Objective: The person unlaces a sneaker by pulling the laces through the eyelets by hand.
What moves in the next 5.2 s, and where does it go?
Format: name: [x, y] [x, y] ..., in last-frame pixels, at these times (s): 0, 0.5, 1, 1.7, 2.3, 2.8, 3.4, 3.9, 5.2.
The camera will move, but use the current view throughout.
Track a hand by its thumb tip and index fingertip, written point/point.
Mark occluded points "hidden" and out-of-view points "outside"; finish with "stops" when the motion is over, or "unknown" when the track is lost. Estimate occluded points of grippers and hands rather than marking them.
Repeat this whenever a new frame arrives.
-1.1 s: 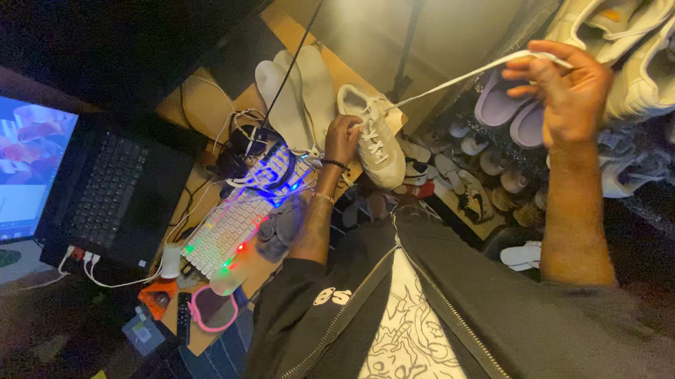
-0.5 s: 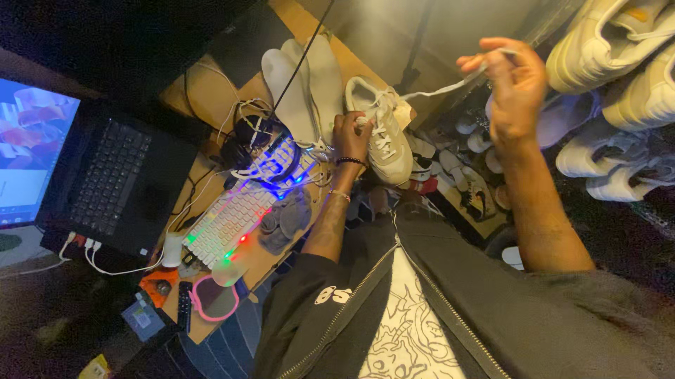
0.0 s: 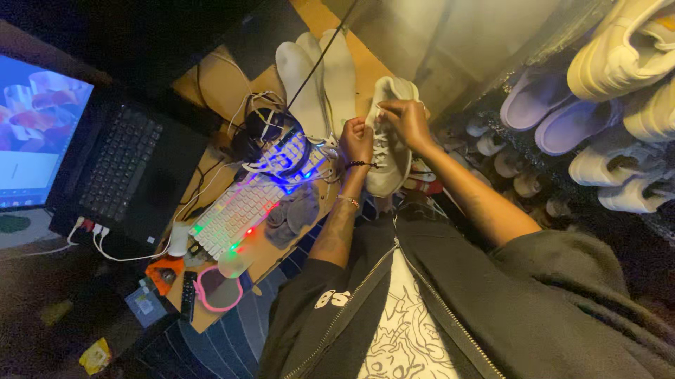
white sneaker: [390, 139] [396, 138] [400, 137] [394, 142] [395, 141] [401, 142] [397, 142] [399, 140] [403, 135]
white shoelace: [381, 135] [387, 149] [390, 146] [382, 134] [354, 144] [387, 141] [349, 125] [402, 129] [396, 108]
left hand: [368, 125]/[361, 119] [378, 129]/[375, 120] [385, 131]/[381, 121] [361, 128]/[360, 122] [301, 149]/[304, 143] [380, 137]/[378, 127] [310, 128]/[313, 125] [379, 140]/[385, 119] [385, 131]/[381, 109]
right hand: [383, 113]/[382, 107] [394, 129]/[398, 126] [391, 132]/[399, 128] [411, 126]/[403, 118] [413, 139]/[407, 124] [412, 141]/[409, 113] [414, 136]/[409, 119] [417, 133]/[422, 127] [406, 111]/[399, 106]

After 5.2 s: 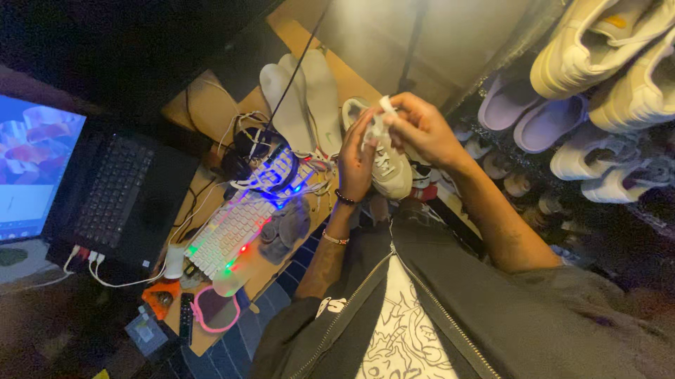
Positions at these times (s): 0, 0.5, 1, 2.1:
white sneaker: [382, 154] [382, 154] [382, 154] [375, 142]
white shoelace: [382, 118] [352, 136] [369, 174] [374, 145]
left hand: [373, 140]/[368, 119] [361, 140]/[367, 146] [305, 135]/[320, 136] [365, 135]/[364, 129]
right hand: [390, 121]/[384, 116] [374, 164]/[362, 154] [401, 182]/[387, 172] [380, 131]/[384, 124]

